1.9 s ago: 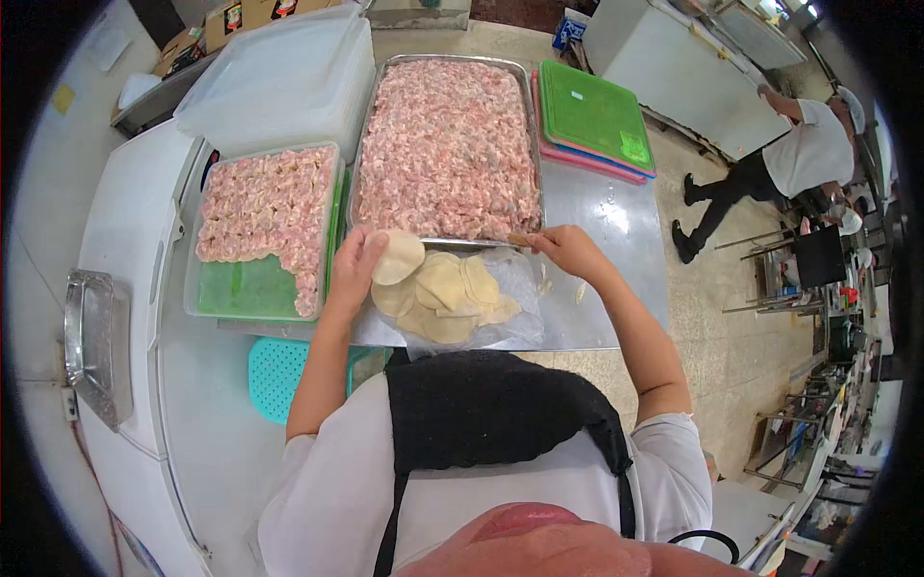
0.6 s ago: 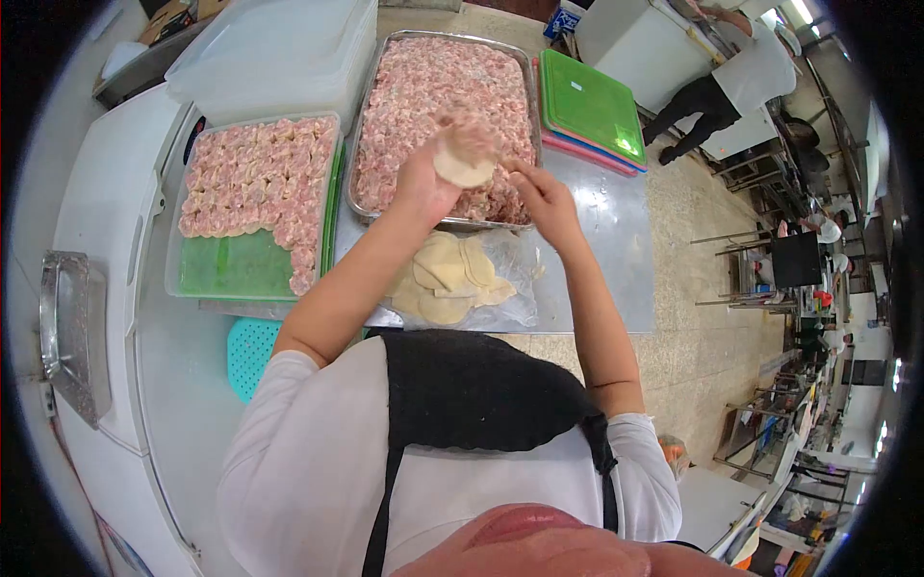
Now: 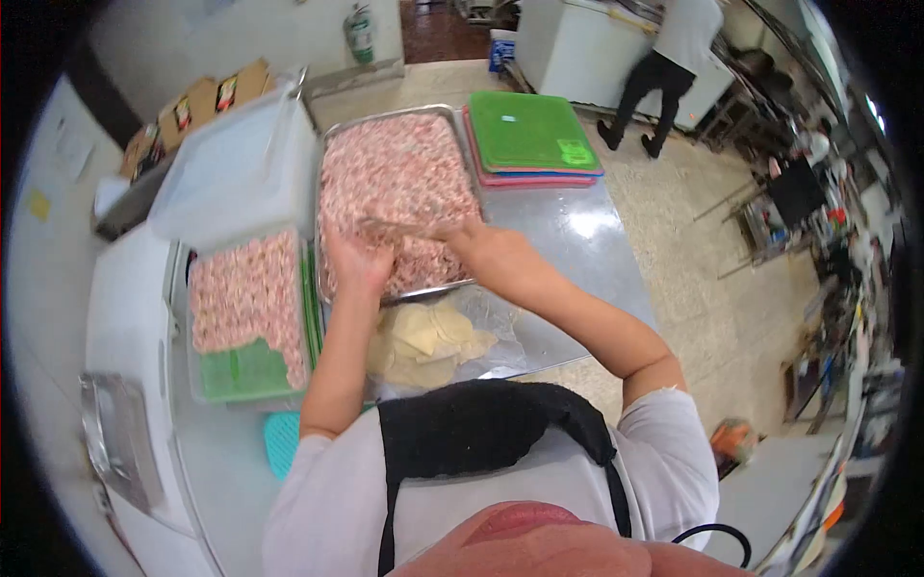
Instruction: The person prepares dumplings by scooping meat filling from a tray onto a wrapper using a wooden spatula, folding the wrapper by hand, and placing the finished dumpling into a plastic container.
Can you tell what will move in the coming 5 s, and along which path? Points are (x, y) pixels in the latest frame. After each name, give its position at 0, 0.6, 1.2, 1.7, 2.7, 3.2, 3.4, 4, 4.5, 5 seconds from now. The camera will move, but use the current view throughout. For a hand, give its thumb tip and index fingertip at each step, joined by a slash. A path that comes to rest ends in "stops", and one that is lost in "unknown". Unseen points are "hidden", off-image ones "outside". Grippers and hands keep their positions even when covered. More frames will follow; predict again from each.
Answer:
wooden spatula: (407, 228) (411, 251) (465, 231) (450, 249) (349, 322) (387, 297) (422, 267) (377, 274) (385, 279) (384, 257)
round dumpling wrapper: (370, 238) (366, 256) (388, 246) (398, 254) (247, 359) (262, 343) stops
round dumpling wrapper: hidden hidden hidden hidden hidden hidden hidden (405, 332) (363, 332) (343, 291)
left hand: (326, 208)/(363, 193) (395, 262)/(393, 235) (409, 252)/(389, 219) (429, 250)/(416, 238) (255, 370)/(235, 339) (269, 350)/(238, 312) (270, 350)/(240, 312) (416, 334)/(409, 326) (343, 323)/(352, 313) (326, 284)/(336, 273)
right hand: (461, 248)/(453, 226) (451, 269)/(438, 256) (502, 237)/(497, 231) (484, 255)/(473, 242) (385, 353)/(387, 335) (418, 334)/(417, 324) (456, 275)/(457, 274) (407, 268)/(409, 266) (393, 271)/(406, 273) (397, 258)/(402, 264)

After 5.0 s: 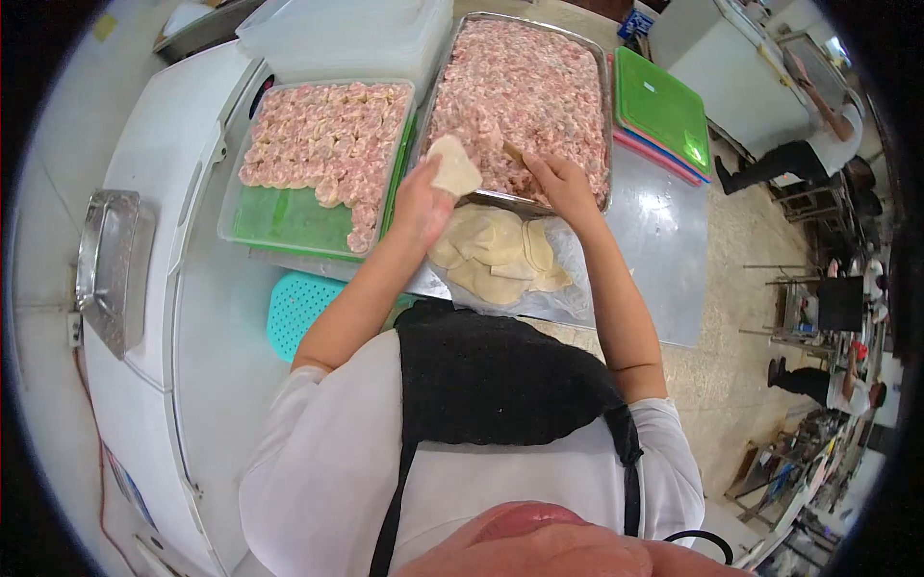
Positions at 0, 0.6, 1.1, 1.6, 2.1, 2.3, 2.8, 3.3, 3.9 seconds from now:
wooden spatula: (511, 151) (532, 160) (576, 146) (560, 142) (568, 169) (580, 158) (483, 188) (491, 214) (525, 178)
round dumpling wrapper: (453, 167) (482, 126) (517, 126) (493, 136) (521, 153) (507, 146) (439, 155) (286, 199) (312, 190)
left hand: (439, 152)/(452, 145) (447, 85)/(499, 91) (550, 134)/(535, 103) (532, 151)/(513, 135) (563, 171)/(550, 130) (535, 159)/(519, 127) (457, 185)/(443, 132) (285, 215)/(273, 181) (311, 206)/(290, 156)
right hand: (528, 159)/(524, 167) (573, 190)/(571, 170) (620, 173)/(612, 175) (607, 173)/(601, 155) (615, 196)/(601, 179) (621, 187)/(615, 168) (533, 215)/(530, 195) (499, 241)/(493, 226) (538, 224)/(529, 223)

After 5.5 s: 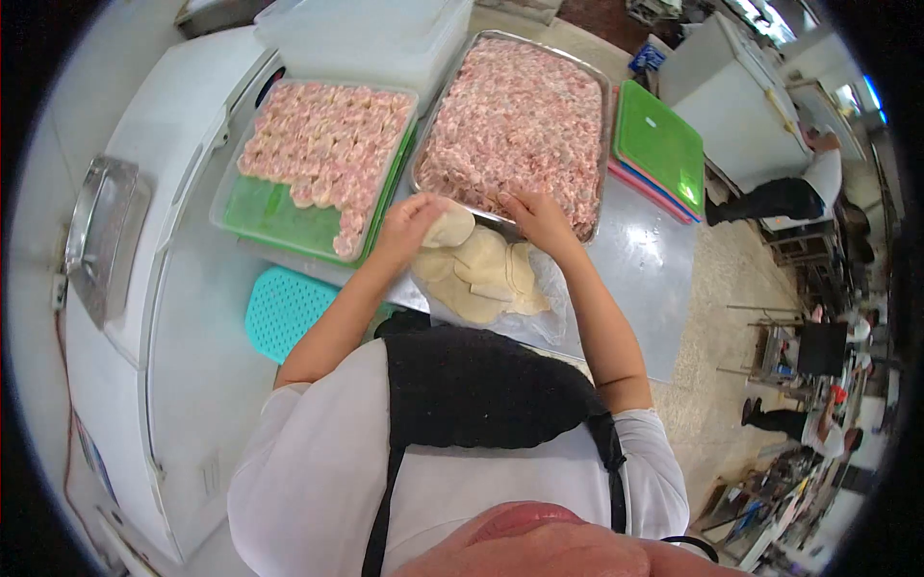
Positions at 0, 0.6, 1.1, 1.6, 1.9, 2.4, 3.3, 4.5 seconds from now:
wooden spatula: (494, 199) (524, 168) (519, 170) (576, 185) (598, 190) (587, 204) (610, 190) (486, 200)
round dumpling wrapper: (449, 225) (491, 130) (477, 150) (508, 161) (545, 173) (530, 180) (529, 171) (439, 187)
left hand: (440, 204)/(451, 201) (451, 92)/(497, 96) (457, 99)/(491, 112) (528, 174)/(536, 132) (560, 195)/(559, 157) (543, 204)/(543, 188) (532, 189)/(539, 151) (452, 229)/(483, 176)
right hand: (504, 194)/(507, 203) (554, 204)/(554, 195) (565, 203)/(563, 189) (614, 214)/(605, 215) (626, 217)/(618, 217) (611, 219)/(602, 203) (637, 223)/(624, 208) (524, 235)/(525, 227)

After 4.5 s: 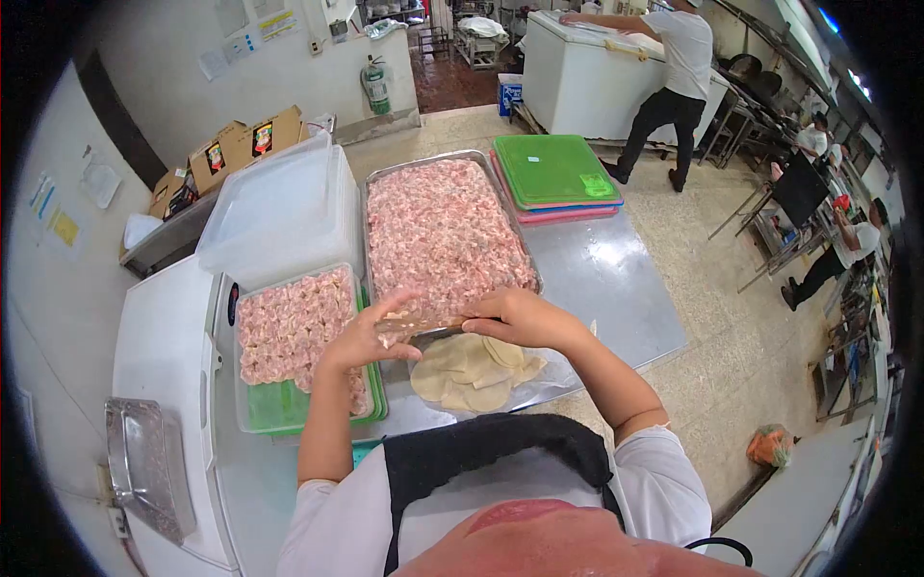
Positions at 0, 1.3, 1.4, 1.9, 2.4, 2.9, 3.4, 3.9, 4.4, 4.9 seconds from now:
wooden spatula: (430, 319) (485, 280) (495, 270) (462, 288) (414, 324) (427, 288) (470, 284) (506, 256) (490, 279) (420, 334)
round dumpling wrapper: (394, 329) (416, 294) (403, 291) (339, 326) (339, 332) (402, 298) (430, 292) (451, 284) (453, 287) (389, 339)
left hand: (420, 352)/(419, 303) (439, 308)/(425, 284) (428, 303)/(409, 274) (368, 320)/(352, 316) (364, 335)/(337, 318) (427, 300)/(420, 267) (446, 300)/(434, 283) (472, 292)/(449, 271) (475, 295)/(457, 278) (410, 348)/(390, 320)
right hand: (470, 326)/(470, 319) (511, 282)/(504, 270) (527, 271)/(526, 263) (479, 270)/(495, 263) (441, 308)/(452, 307) (475, 289)/(471, 285) (507, 282)/(501, 275) (537, 264)/(529, 259) (524, 283)/(519, 272) (473, 331)/(465, 319)

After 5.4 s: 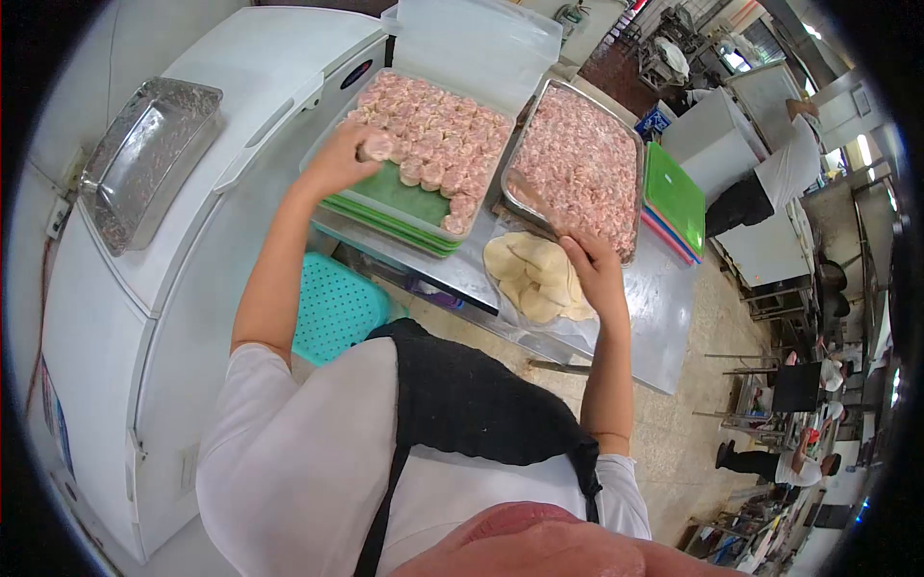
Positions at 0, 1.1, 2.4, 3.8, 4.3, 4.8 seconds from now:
wooden spatula: (536, 203) (602, 231) (608, 187) (621, 218) (636, 221) (589, 201)
round dumpling wrapper: (377, 147) (394, 168) stops
round dumpling wrapper: hidden (529, 253) (564, 171) (586, 205) (566, 186) (540, 186)
left hand: (389, 168)/(385, 137) (536, 239)/(534, 231) (563, 152)/(566, 148) (605, 221)/(604, 202) (591, 208)/(576, 171) (569, 206)/(555, 175)
right hand: (566, 238)/(564, 228) (630, 239)/(634, 250) (616, 206)/(607, 207) (647, 240)/(639, 230) (653, 240)/(650, 231) (631, 231)/(629, 216)

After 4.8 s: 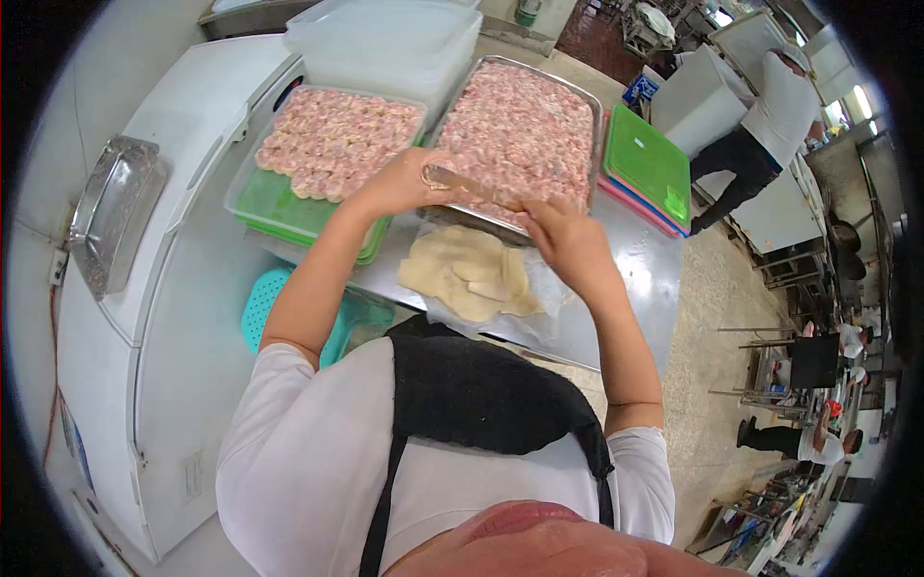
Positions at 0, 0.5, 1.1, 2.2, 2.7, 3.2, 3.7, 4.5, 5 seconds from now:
wooden spatula: (471, 186) (457, 191) (497, 210) (538, 228) (528, 178) (521, 184) (552, 205) (540, 184) (557, 193)
round dumpling wrapper: (436, 177) (268, 172) (282, 177) stops
round dumpling wrapper: hidden hidden hidden (471, 244) (479, 206) (502, 192) (477, 152) (502, 179) (494, 172)
left hand: (459, 195)/(448, 162) (262, 183)/(256, 155) (279, 179)/(275, 133) (466, 242)/(461, 243) (478, 188)/(481, 192) (490, 190)/(495, 185) (458, 129)/(472, 127) (466, 139)/(494, 140) (464, 134)/(492, 140)
right hand: (532, 213)/(530, 195) (478, 230)/(480, 218) (518, 241)/(523, 231) (551, 232)/(551, 236) (535, 190)/(529, 195) (505, 195)/(505, 204) (542, 213)/(540, 223) (566, 203)/(566, 196) (589, 212)/(589, 202)

